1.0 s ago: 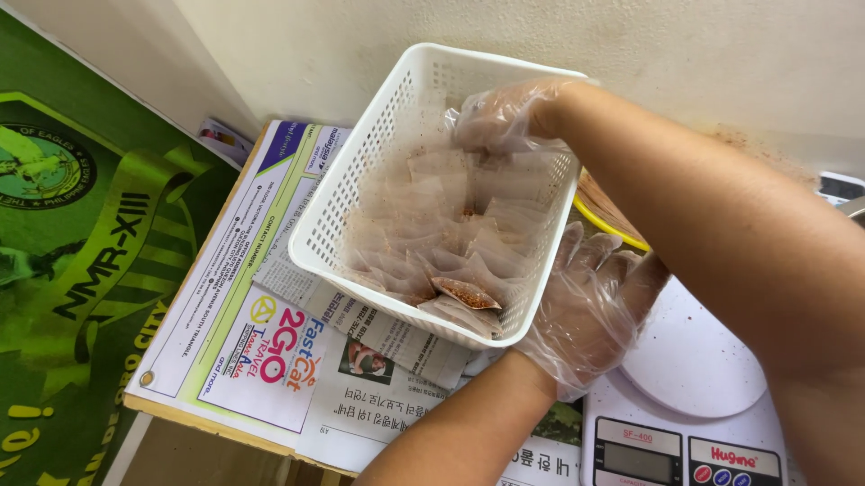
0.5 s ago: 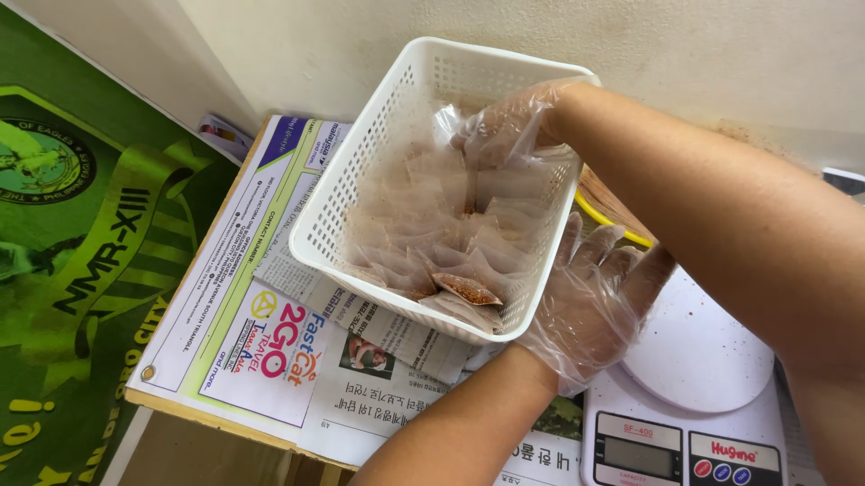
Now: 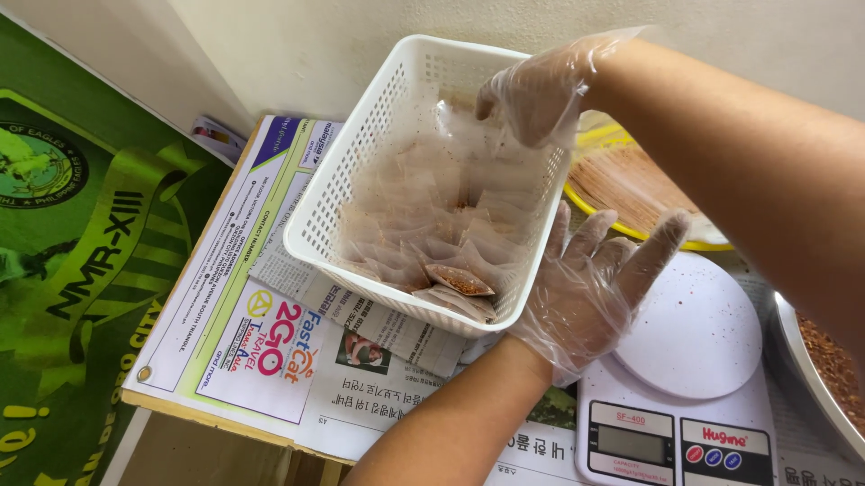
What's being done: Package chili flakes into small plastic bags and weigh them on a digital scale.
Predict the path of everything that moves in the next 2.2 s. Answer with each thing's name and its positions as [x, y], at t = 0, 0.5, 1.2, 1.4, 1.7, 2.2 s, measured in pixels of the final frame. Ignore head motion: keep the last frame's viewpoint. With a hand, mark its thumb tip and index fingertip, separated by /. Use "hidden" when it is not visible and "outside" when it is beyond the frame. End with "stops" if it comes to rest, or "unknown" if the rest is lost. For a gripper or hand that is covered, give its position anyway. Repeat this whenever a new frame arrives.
empty clear plastic bag: hidden hidden hidden [754, 183] outside outside
left hand: [631, 277]/[675, 224] [617, 273]/[650, 230] [616, 286]/[628, 244] [616, 286]/[630, 244] [673, 285]/[680, 237] outside
right hand: [543, 123]/[478, 119] [596, 74]/[537, 80] [722, 191]/[719, 180] [729, 189]/[749, 188] outside outside

